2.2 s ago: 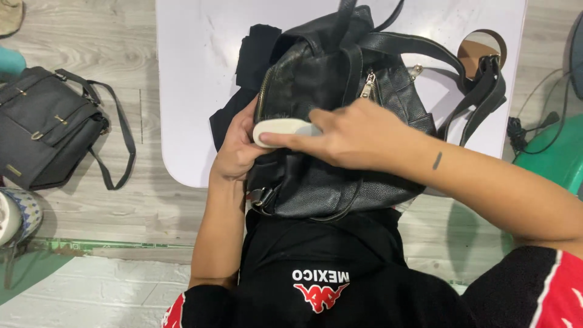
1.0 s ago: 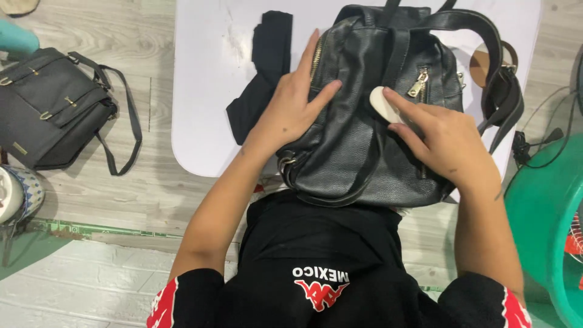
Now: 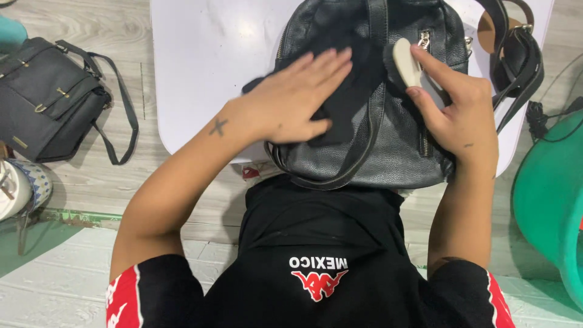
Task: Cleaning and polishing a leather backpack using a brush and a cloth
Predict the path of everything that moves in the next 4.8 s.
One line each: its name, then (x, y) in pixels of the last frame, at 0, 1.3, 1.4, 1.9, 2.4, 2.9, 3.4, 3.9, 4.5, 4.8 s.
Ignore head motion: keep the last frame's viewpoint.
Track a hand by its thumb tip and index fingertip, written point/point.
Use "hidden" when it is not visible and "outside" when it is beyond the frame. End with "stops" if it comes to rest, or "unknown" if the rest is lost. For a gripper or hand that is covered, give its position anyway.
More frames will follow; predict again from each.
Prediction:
black leather backpack: (369, 93) (370, 86) (366, 86) (358, 88) (364, 87) (364, 88) (365, 84) (362, 92) (372, 90) (372, 88)
white cleaning brush: (412, 69) (346, 93) (331, 81) (340, 93) (334, 86) (338, 53) (353, 33) (350, 109) outside outside
black cloth: (335, 82) (298, 93) (296, 95) (284, 82) (285, 85) (289, 82) (293, 76) (278, 79) (228, 34) (228, 34)
left hand: (333, 125)/(351, 61) (284, 127)/(306, 90) (280, 125)/(303, 98) (257, 118)/(268, 67) (260, 107)/(271, 65) (264, 104)/(272, 63) (263, 104)/(272, 66) (240, 87)/(257, 59) (360, 19)/outside (356, 42)/(349, 56)
right hand: (412, 88)/(415, 52) (350, 116)/(337, 84) (335, 101)/(321, 69) (339, 110)/(331, 76) (336, 106)/(329, 84) (347, 104)/(335, 74) (360, 81)/(339, 53) (364, 133)/(341, 90) (496, 5)/(503, 1) (425, 22)/outside

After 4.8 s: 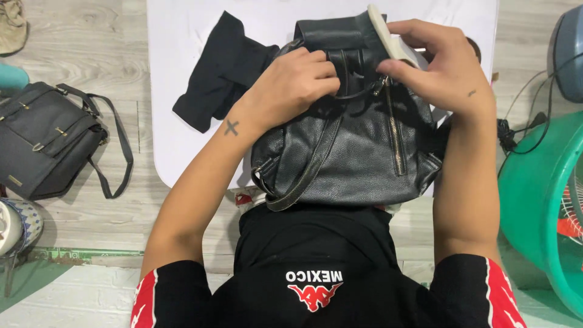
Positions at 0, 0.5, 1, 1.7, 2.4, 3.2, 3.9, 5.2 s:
black leather backpack: (348, 115) (347, 115) (347, 116) (345, 117) (344, 115) (343, 118) (337, 120) (345, 118)
white cleaning brush: (388, 41) (383, 51) (381, 56) (386, 34) (385, 35) (374, 51) (352, 69) (323, 92)
left hand: (330, 77)/(325, 89) (333, 77)/(325, 94) (345, 86)/(347, 71) (355, 59)/(324, 74) (327, 52)/(304, 38) (314, 93)/(305, 101) (307, 99)/(296, 118) (307, 107)/(293, 105)
right hand: (384, 60)/(386, 31) (378, 80)/(379, 42) (368, 90)/(371, 47) (380, 42)/(395, 17) (377, 42)/(397, 46) (374, 69)/(373, 34) (343, 102)/(343, 62) (342, 117)/(314, 80)

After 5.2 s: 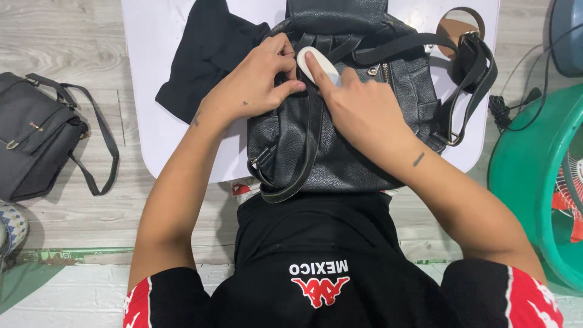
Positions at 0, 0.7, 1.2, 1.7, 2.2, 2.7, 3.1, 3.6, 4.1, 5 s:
white cleaning brush: (320, 70) (329, 91) (364, 55) (366, 58) (394, 45) (395, 46) (395, 47) (392, 48) (408, 42) (405, 43)
black cloth: (208, 56) (208, 56) (208, 56) (235, 32) (355, 68) (355, 71) (355, 81) (355, 78) (366, 51) (357, 71)
left hand: (303, 88)/(288, 86) (304, 91)/(290, 90) (299, 77)/(304, 61) (199, 55)/(218, 26) (348, 86)/(333, 74) (331, 83)/(325, 75) (324, 86)/(317, 99) (325, 79)/(335, 68) (329, 35)/(362, 0) (370, 65)/(339, 55)
right hand: (341, 97)/(310, 56) (350, 118)/(317, 79) (365, 84)/(358, 39) (367, 84)/(365, 39) (391, 70)/(399, 21) (393, 71)/(400, 22) (392, 71)/(399, 24) (392, 72)/(398, 25) (405, 66)/(418, 18) (403, 69)/(415, 21)

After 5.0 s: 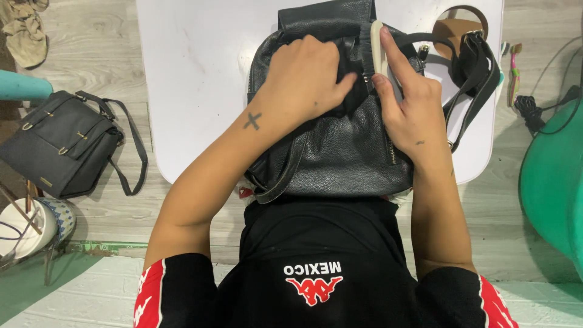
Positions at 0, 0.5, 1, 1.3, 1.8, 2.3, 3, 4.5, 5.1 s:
white cleaning brush: (377, 53) (376, 51) (374, 52) (370, 52) (358, 59) (363, 56) (369, 55) (363, 56) (355, 59)
black cloth: (343, 80) (331, 92) (314, 85) (270, 90) (298, 89) (313, 80) (307, 70) (218, 61) (207, 63)
left hand: (354, 74)/(325, 66) (358, 63)/(334, 58) (346, 69)/(304, 82) (309, 101)/(309, 97) (341, 63)/(316, 65) (340, 87)/(312, 63) (351, 38)/(333, 34) (220, 63)/(200, 17) (311, 101)/(298, 98)
right hand: (378, 78)/(383, 32) (380, 78)/(382, 31) (372, 77)/(377, 33) (368, 76)/(372, 31) (358, 86)/(357, 42) (363, 80)/(364, 39) (369, 76)/(370, 34) (364, 77)/(365, 35) (359, 82)/(355, 42)

